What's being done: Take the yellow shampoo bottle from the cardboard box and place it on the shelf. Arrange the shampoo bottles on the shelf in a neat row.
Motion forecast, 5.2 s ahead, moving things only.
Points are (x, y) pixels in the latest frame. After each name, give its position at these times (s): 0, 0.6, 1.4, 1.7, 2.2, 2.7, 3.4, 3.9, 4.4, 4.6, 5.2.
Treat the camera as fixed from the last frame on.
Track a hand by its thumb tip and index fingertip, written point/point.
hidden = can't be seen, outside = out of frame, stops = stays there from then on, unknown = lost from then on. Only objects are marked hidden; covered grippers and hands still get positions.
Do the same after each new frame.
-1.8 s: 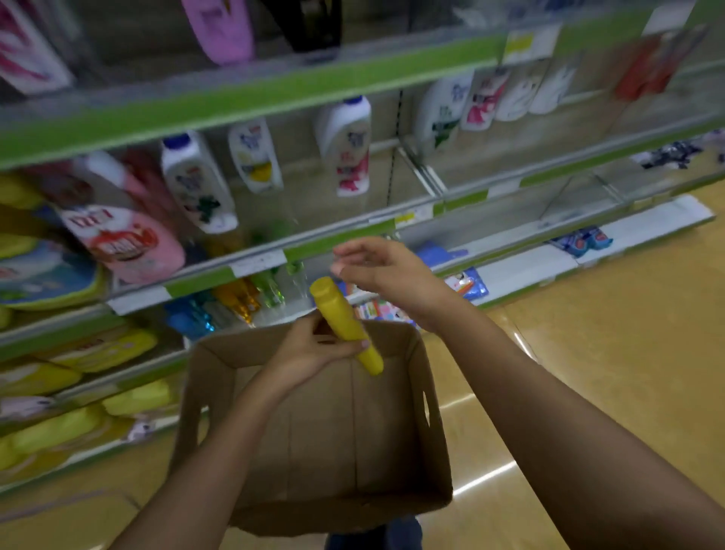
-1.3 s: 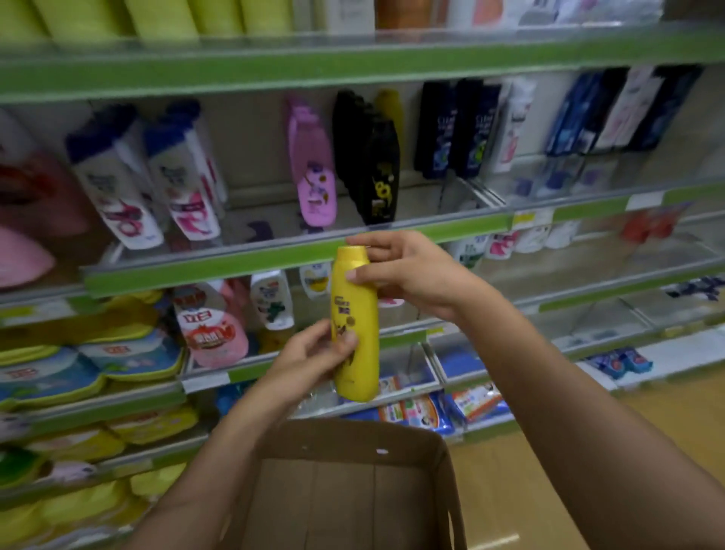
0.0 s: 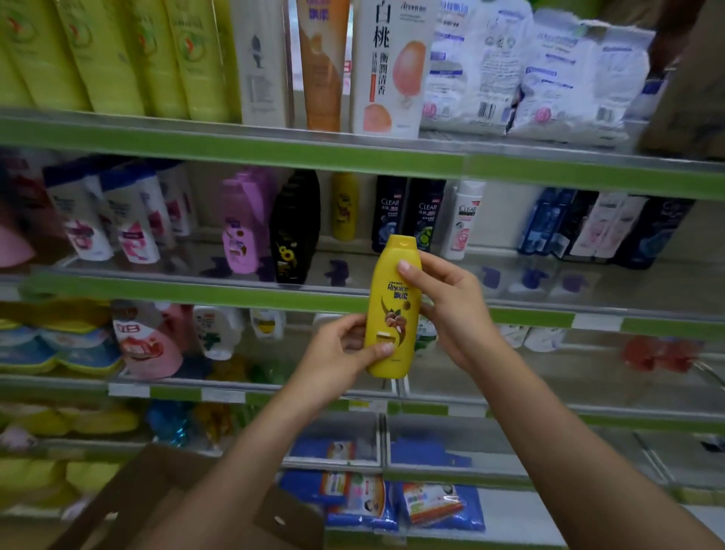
yellow Rejoice shampoo bottle: (393, 307) (364, 247) (338, 242) stops
navy Clear bottle with blue graphic: (389, 213) (389, 213) (389, 213) (389, 213) (389, 213) (388, 219) (390, 229) (396, 245) stops
left hand: (393, 345)/(387, 319) (365, 278)/(356, 255) (337, 270)/(333, 249) (337, 269)/(334, 250) (372, 270)/(370, 258) (379, 234)/(371, 224) (378, 253)/(385, 238) (382, 268)/(388, 256) (432, 285)/(429, 264) (447, 267)/(440, 251) (419, 243)/(403, 227)
right hand: (401, 265)/(397, 250) (366, 219)/(371, 199) (337, 225)/(342, 220) (338, 224)/(342, 216) (397, 228)/(393, 222) (398, 248)/(392, 232) (400, 254)/(400, 244) (405, 271)/(404, 260) (442, 256)/(441, 248) (467, 234)/(466, 228) (436, 196)/(439, 195)

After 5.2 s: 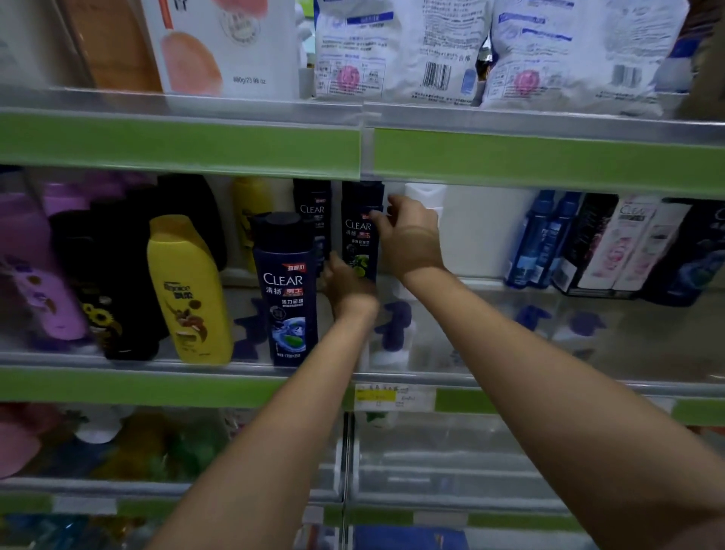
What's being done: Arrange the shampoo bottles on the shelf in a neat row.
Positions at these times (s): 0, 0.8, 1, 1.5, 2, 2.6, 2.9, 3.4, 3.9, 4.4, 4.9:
navy Clear bottle with lime graphic: (361, 232) (365, 265) (363, 280) (355, 296) stops
white and pink Clear bottle: (426, 201) (426, 201) (426, 201) (426, 201) (426, 201) (422, 242) (419, 241) (435, 254) (449, 298) (450, 302) (445, 307)
left hand: (358, 278)/(338, 255) (354, 327)/(347, 282) (349, 337)/(347, 302) (341, 343)/(340, 330) (411, 359)/(395, 324) (412, 286)/(389, 266) (404, 267)/(397, 258) (417, 302)/(415, 283) (434, 334)/(430, 323) (439, 340)/(437, 329) (423, 380)/(398, 338)
right hand: (371, 210)/(380, 208) (380, 240)/(387, 228) (379, 251)/(389, 235) (368, 267)/(376, 257) (434, 271)/(445, 254) (432, 211)/(440, 203) (427, 210)/(426, 213) (444, 229)/(436, 235) (467, 260)/(456, 262) (471, 267)/(458, 267) (506, 298)/(522, 276)

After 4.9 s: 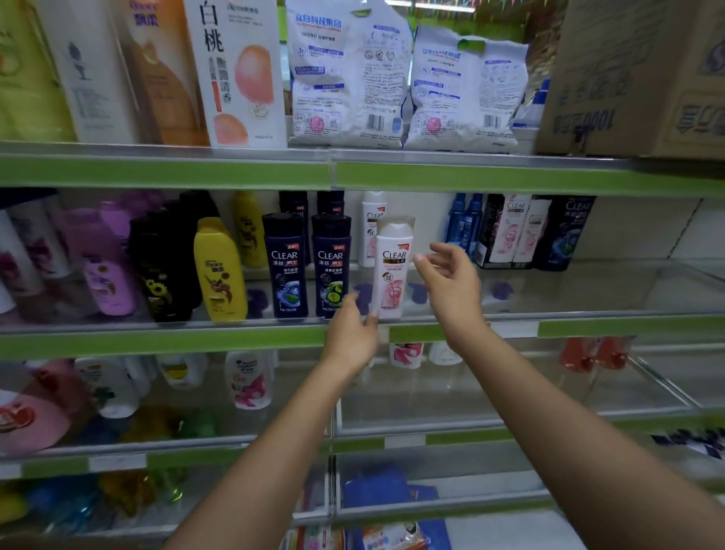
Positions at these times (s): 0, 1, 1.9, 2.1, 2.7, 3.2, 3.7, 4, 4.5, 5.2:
pink shampoo bottle: (101, 262) (101, 262) (113, 264) (125, 266) (120, 277) (74, 272) (91, 270) stops
left hand: (376, 307)/(361, 288) outside (86, 280)/(87, 263) (98, 283)/(103, 272) (81, 292)/(98, 278) outside outside outside outside outside
right hand: (417, 252)/(428, 242) outside (86, 220)/(121, 204) (102, 236)/(114, 219) (58, 229)/(74, 229) outside/(10, 196) outside outside outside outside

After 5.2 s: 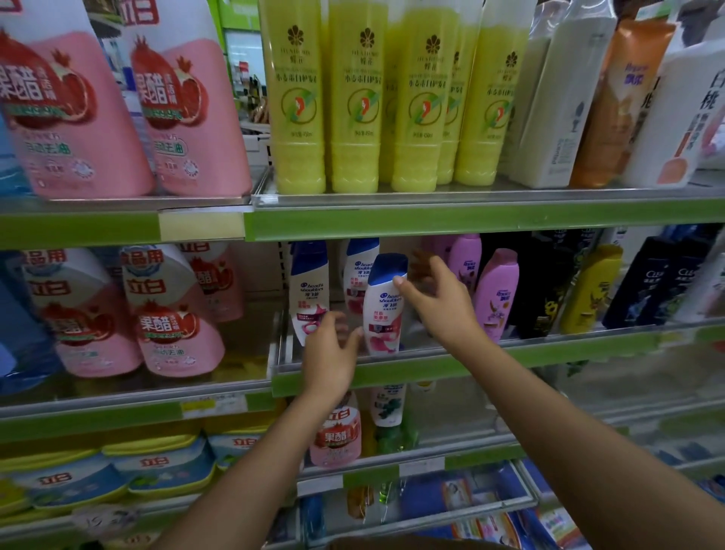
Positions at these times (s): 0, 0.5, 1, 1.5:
Head & Shoulders bottle with pink label: (384, 305) (363, 300) stops
left hand: (360, 326)/(347, 310) (296, 316)/(282, 311) (310, 322)/(295, 313) (303, 324)/(303, 320)
right hand: (394, 275)/(411, 259) (370, 252)/(379, 245) (311, 257)/(326, 250) (318, 265)/(327, 254)

